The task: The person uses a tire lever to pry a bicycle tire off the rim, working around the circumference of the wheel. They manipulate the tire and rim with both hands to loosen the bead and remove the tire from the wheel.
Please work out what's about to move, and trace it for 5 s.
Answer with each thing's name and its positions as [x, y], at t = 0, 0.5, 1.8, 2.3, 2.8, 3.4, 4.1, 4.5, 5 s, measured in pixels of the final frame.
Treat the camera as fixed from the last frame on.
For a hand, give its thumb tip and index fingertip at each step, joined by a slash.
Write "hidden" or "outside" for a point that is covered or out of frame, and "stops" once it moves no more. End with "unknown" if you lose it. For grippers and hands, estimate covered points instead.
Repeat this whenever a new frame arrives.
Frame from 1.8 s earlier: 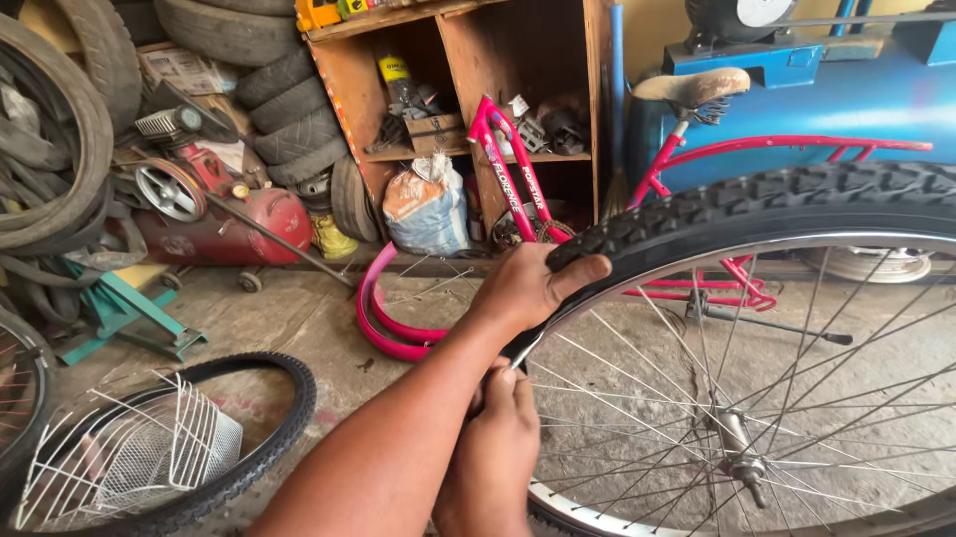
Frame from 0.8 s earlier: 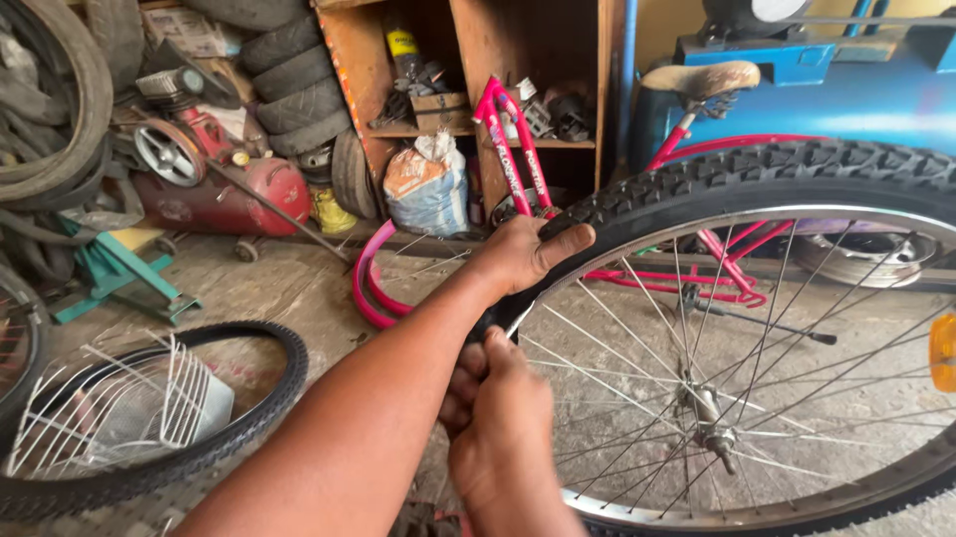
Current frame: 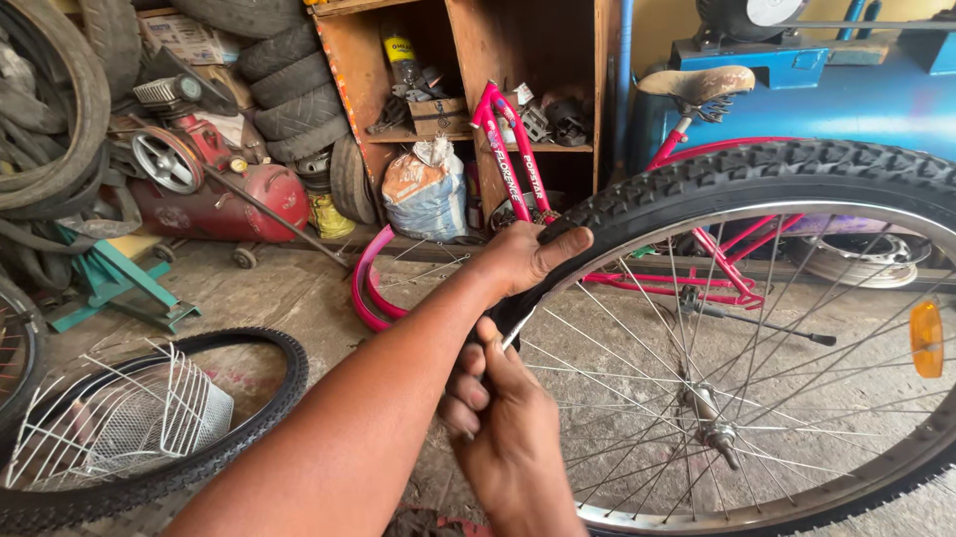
bicycle wheel with knobby black tire: [705, 385] [725, 400] [754, 418] [754, 419] [749, 407] [693, 420] [706, 422] [720, 430] [736, 453]
metal tire lever: [514, 331] hidden [565, 379] [552, 375] [543, 377] [607, 342] [694, 293] [743, 290] outside
left hand: [588, 236]/[570, 270] [627, 240]/[565, 253] [553, 336]/[534, 272] [555, 342]/[535, 275] [553, 348]/[526, 266] [617, 316]/[594, 185] [661, 290]/[635, 195] [700, 300]/[669, 223] [797, 356]/[734, 250]
right hand: [500, 351]/[486, 339] [470, 331]/[453, 325] [562, 396]/[558, 395] [558, 392]/[550, 396] [550, 395]/[544, 395] [596, 329]/[577, 341] [693, 310]/[672, 315] [744, 316]/[728, 309] [891, 300]/[860, 320]

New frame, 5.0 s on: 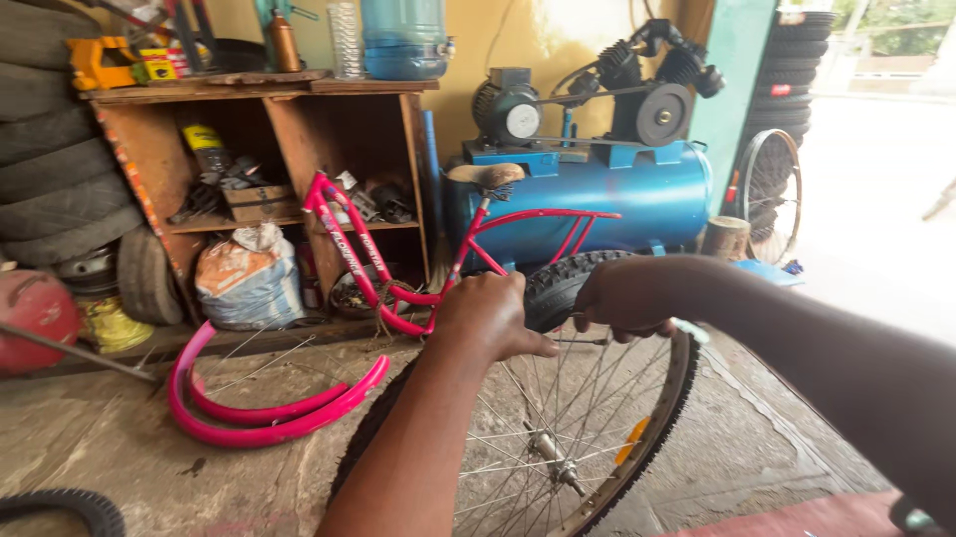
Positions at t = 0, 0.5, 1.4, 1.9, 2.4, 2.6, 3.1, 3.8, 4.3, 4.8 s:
bicycle wheel with knobby black tire: [538, 436] [536, 436] [531, 430] [515, 432] [507, 437] [503, 439] [485, 439] [468, 439] [442, 432] [420, 436]
metal tire lever: [680, 325] hidden hidden hidden [536, 298] [530, 295] [441, 287] [432, 281] [426, 277] [408, 291]
left hand: [554, 359]/[508, 299] [565, 357]/[506, 310] [515, 316]/[468, 286] [481, 314]/[447, 295] [492, 314]/[452, 284] [483, 316]/[446, 287] [437, 321]/[410, 301] [397, 360]/[378, 320] [380, 353]/[362, 323] [373, 334]/[348, 315]
right hand: [588, 314]/[580, 329] [578, 296]/[582, 309] [532, 269]/[531, 267] [528, 273]/[529, 268] [547, 279]/[544, 271] [558, 272]/[553, 267] [467, 277]/[486, 229] [499, 249]/[508, 235] [436, 313]/[434, 277] [417, 305]/[436, 273]

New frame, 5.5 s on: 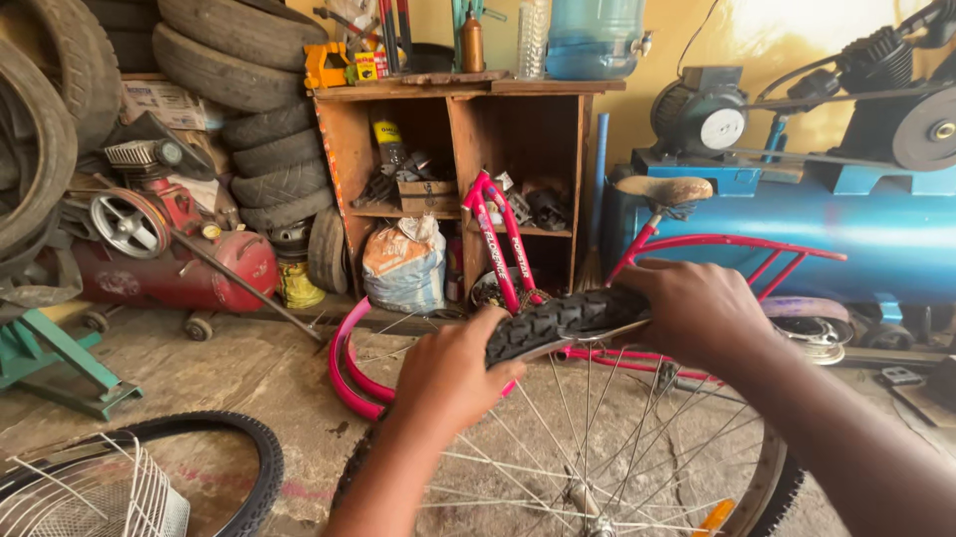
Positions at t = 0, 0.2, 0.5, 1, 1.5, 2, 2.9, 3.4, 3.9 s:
bicycle wheel with knobby black tire: [575, 480] [578, 482] [586, 480] [599, 493] [680, 455] [641, 449] [681, 451] [675, 442] [763, 426]
metal tire lever: [597, 334] [596, 333] [843, 426] [807, 459] hidden hidden [693, 371] [735, 409] [863, 393]
left hand: [521, 368]/[501, 319] [532, 355]/[499, 321] [545, 355]/[490, 349] [554, 365]/[492, 359] [594, 387]/[542, 350] [534, 378]/[493, 362] [614, 350]/[576, 304] [649, 352]/[598, 323] [839, 345]/[793, 319]
right hand: [612, 333]/[614, 289] [650, 326]/[640, 283] [789, 417]/[771, 431] [750, 452]/[738, 458] [726, 367]/[725, 360] [780, 407]/[777, 411] [671, 366]/[651, 377] [665, 378]/[646, 362] [796, 359]/[759, 342]

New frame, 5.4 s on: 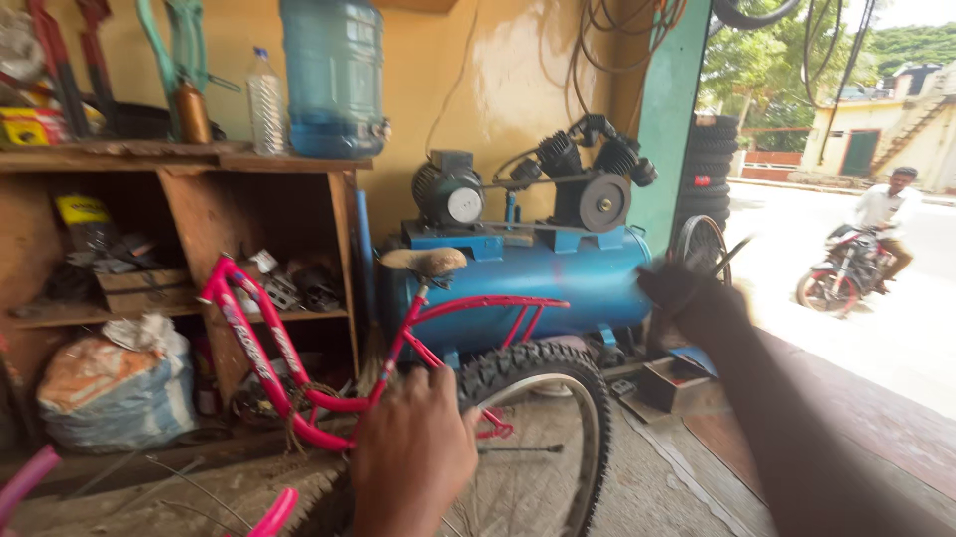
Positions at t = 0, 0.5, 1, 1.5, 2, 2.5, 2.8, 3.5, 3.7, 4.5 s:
bicycle wheel with knobby black tire: [478, 485] [488, 473] [501, 468] [453, 529] [532, 527] [530, 525] [529, 525] [527, 523] outside outside
metal tire lever: [724, 261] [732, 125] [669, 264] [619, 373] [630, 372] [741, 283] [738, 89] [638, 384] [574, 383] hidden
left hand: [478, 413]/[445, 378] [477, 439]/[438, 393] [466, 450]/[426, 410] [454, 447]/[407, 426] [481, 481]/[441, 444] unknown
right hand: [656, 295]/[626, 270] [646, 150]/[654, 146] [627, 105]/[592, 120] [586, 355]/[576, 365] [598, 378]/[561, 383] [734, 148]/[753, 145] [622, 139]/[649, 120] [609, 395]/[593, 396] [535, 398]/[537, 393] outside

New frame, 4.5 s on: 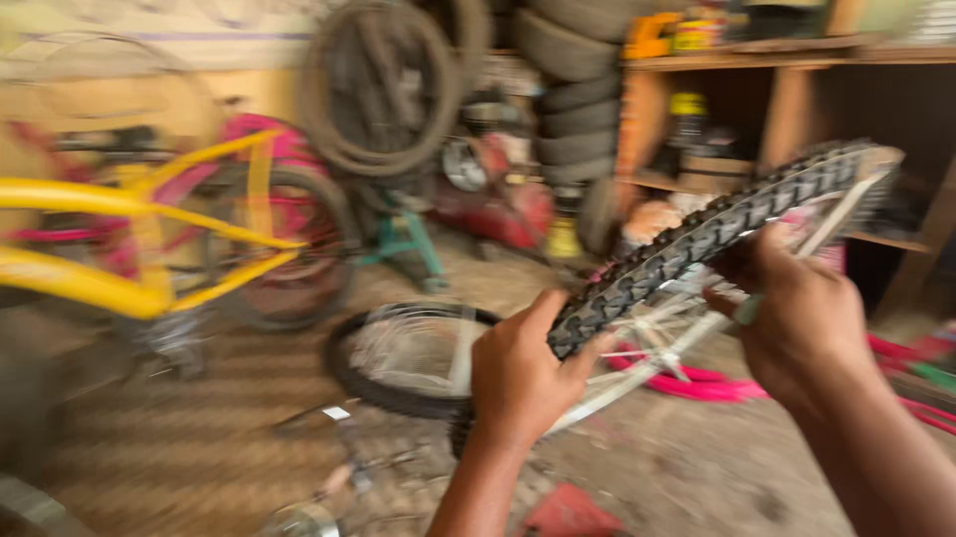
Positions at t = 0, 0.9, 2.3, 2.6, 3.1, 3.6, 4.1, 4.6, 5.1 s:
metal tire lever: hidden hidden [921, 324] [613, 281] [62, 429] [165, 451] [463, 344] [471, 328] [647, 351]
bare spoked bicycle rim: hidden hidden hidden outside outside outside outside [216, 315] [593, 332]
left hand: [613, 335]/[569, 316] outside [702, 397]/[674, 369] [466, 340]/[445, 336] outside outside outside [240, 260]/[200, 235] [567, 251]/[556, 248]

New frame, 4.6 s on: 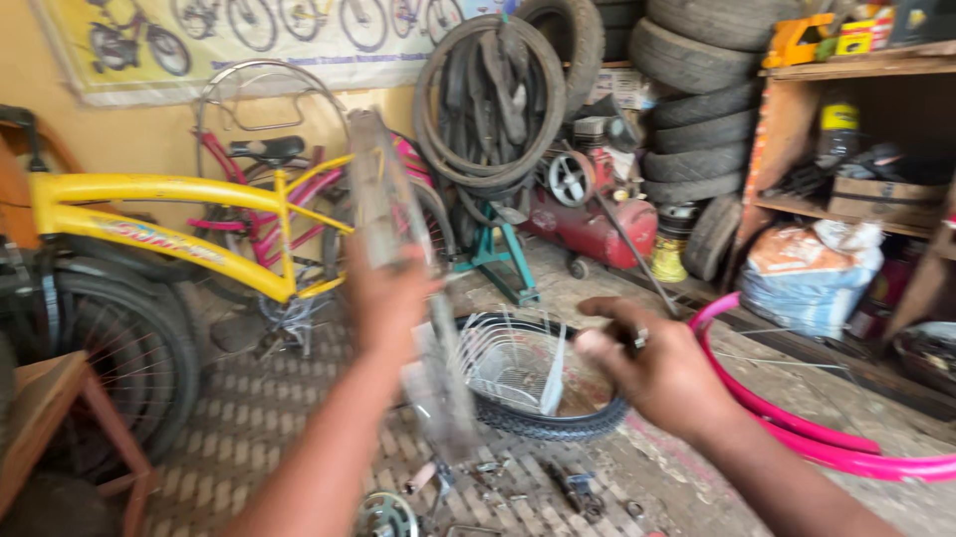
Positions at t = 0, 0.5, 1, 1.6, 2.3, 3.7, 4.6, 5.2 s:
metal tire lever: [639, 340] [828, 393] hidden hidden [936, 436] outside outside outside
bare spoked bicycle rim: [411, 298] [759, 364] [774, 405] [791, 415] [793, 409] outside outside outside
black knobby bicycle tire: [530, 376] [530, 376] [530, 376] [522, 375] [604, 302] outside outside outside
left hand: [417, 253]/[386, 228] [730, 271]/[713, 267] [487, 390]/[476, 409] [501, 388]/[492, 404] [634, 286]/[617, 274] outside outside outside
right hand: [581, 345]/[585, 306] [778, 374]/[819, 375] [834, 378]/[859, 366] [860, 387]/[881, 361] [869, 411]/[912, 406] outside outside outside

